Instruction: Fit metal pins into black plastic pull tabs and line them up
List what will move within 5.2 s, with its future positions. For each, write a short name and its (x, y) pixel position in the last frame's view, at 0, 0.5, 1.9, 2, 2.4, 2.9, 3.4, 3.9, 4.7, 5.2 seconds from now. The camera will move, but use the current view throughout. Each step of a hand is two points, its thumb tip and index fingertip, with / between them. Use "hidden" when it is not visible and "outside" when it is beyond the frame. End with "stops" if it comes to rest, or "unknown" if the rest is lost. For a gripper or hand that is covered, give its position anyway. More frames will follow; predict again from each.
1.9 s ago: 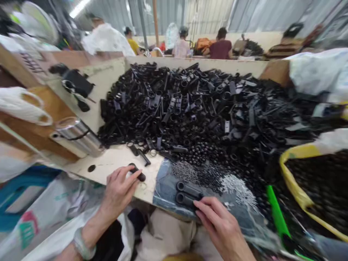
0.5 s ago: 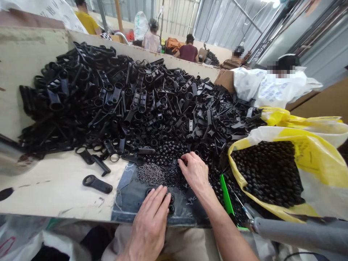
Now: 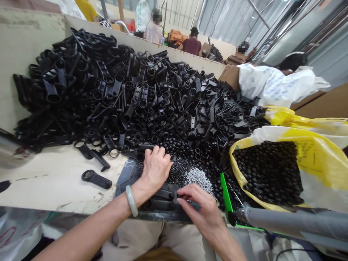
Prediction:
grey electric screwdriver: (302, 223) (302, 223) (302, 223) (302, 223) (302, 223) (302, 223) (302, 223) (295, 214) (248, 194) (278, 217)
black plastic pull tab: (160, 205) (166, 199) (156, 204) (155, 204) (159, 204) (165, 205) stops
left hand: (171, 160)/(169, 162) (169, 168)/(169, 168) (163, 201)/(169, 198) (163, 201)/(169, 198) (165, 202)/(167, 197) (175, 207)/(177, 204) (174, 204)/(176, 205) (172, 204)/(176, 204) (172, 204)/(177, 202) (172, 205)/(176, 202)
right hand: (181, 196)/(177, 196) (173, 194)/(171, 195) (175, 197)/(168, 194) (175, 197)/(168, 195) (174, 196)/(169, 192) (210, 225)/(202, 221) (319, 260)/(319, 253) (251, 205)/(261, 198) (222, 182)/(223, 185) (243, 199)/(238, 197)

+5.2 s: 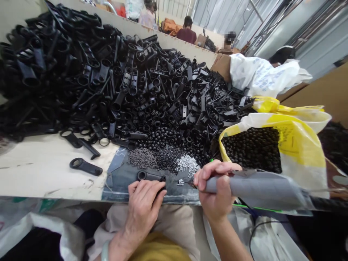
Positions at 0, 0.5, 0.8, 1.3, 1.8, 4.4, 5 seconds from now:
grey electric screwdriver: (254, 188) (221, 194) (238, 191) hidden hidden hidden (222, 170)
black plastic pull tab: (156, 189) (153, 188) (154, 188) (161, 187) (163, 186) (152, 190) (158, 191)
left hand: (162, 188)/(166, 185) (163, 189)/(166, 186) (164, 191)/(166, 183) (177, 183)/(177, 184) (179, 181)/(182, 184) (161, 186)/(165, 188) (154, 178)/(162, 174)
right hand: (224, 173)/(220, 173) (203, 182)/(200, 177) (218, 179)/(211, 175) (236, 184)/(224, 178) (235, 182)/(224, 176) unknown

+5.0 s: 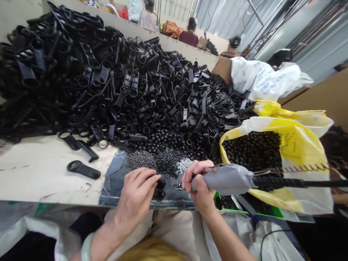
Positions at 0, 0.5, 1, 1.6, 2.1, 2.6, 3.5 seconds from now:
grey electric screwdriver: (224, 178) (223, 181) (236, 181) (228, 175) (223, 173) (229, 175) (208, 169)
left hand: (153, 183)/(161, 178) (161, 181)/(166, 178) (164, 183)/(167, 181) (162, 183)/(168, 177) (162, 182)/(169, 176) (165, 181)/(170, 184) (164, 182)/(166, 185)
right hand: (196, 174)/(198, 174) (196, 175)/(197, 174) (205, 173)/(203, 172) (199, 167)/(195, 166) (195, 166)/(191, 165) (196, 167)/(193, 166) (171, 169)/(175, 169)

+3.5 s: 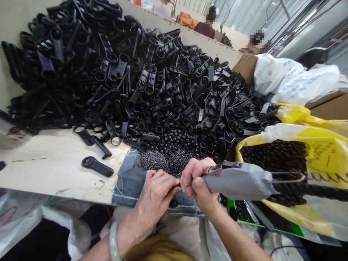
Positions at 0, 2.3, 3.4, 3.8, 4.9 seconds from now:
grey electric screwdriver: (234, 181) outside stops
black plastic pull tab: (97, 167) (103, 155) (159, 194) stops
black plastic pull tab: (102, 147) (106, 149) (166, 186) (168, 186) (165, 184)
right hand: (194, 178)/(196, 177) (101, 165)/(99, 150) (192, 213)/(182, 210) (209, 190)/(201, 183) (178, 151)/(178, 153)

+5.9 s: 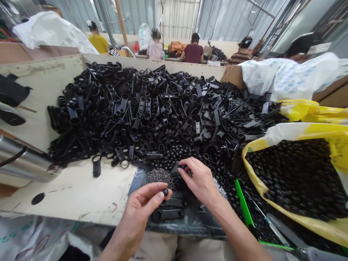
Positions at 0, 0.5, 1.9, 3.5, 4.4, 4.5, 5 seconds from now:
grey electric screwdriver: (324, 255) (324, 255) (324, 255) (324, 255) (324, 255) (324, 255) (296, 217)
black plastic pull tab: (168, 215) (171, 213) (171, 212) (175, 214) (177, 215) stops
small black round cap: (165, 192) (179, 214) (180, 212) hidden hidden hidden hidden
small black round cap: (180, 167) (195, 203) hidden (186, 203) stops
left hand: (165, 192)/(165, 186) (173, 215)/(178, 208) (176, 211)/(183, 208) (181, 216)/(186, 210) (183, 214)/(187, 215) (184, 214)/(187, 215) (182, 216)/(183, 200)
right hand: (181, 170)/(179, 168) (197, 205)/(193, 195) (186, 204)/(185, 203) (201, 221)/(192, 214) unknown

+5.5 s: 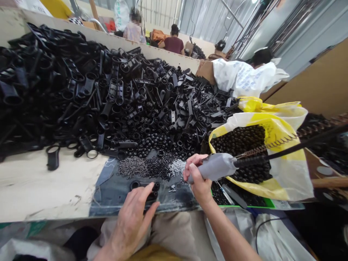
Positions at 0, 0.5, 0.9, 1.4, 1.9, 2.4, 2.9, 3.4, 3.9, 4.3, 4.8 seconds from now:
grey electric screwdriver: (214, 167) (228, 168) (211, 172) (202, 170) (202, 173) (200, 175) (199, 174) (189, 166) (220, 163) (210, 166) (239, 179)
left hand: (153, 200)/(153, 184) (151, 188)/(156, 182) (150, 185)/(157, 181) (157, 185)/(162, 186) (158, 186)/(160, 186) (158, 186)/(159, 191) (158, 187)/(160, 188) (158, 187)/(158, 190) (157, 185)/(158, 184) (150, 185)/(159, 176) (166, 195)/(170, 188)
right hand: (190, 162)/(194, 169) (197, 162)/(202, 166) (176, 166)/(182, 168) (170, 166)/(176, 167) (168, 168)/(174, 169) (165, 172)/(172, 171) (164, 170)/(172, 171) (155, 169)/(163, 174) (183, 162)/(191, 161) (187, 164)/(192, 167) (203, 173)/(205, 176)

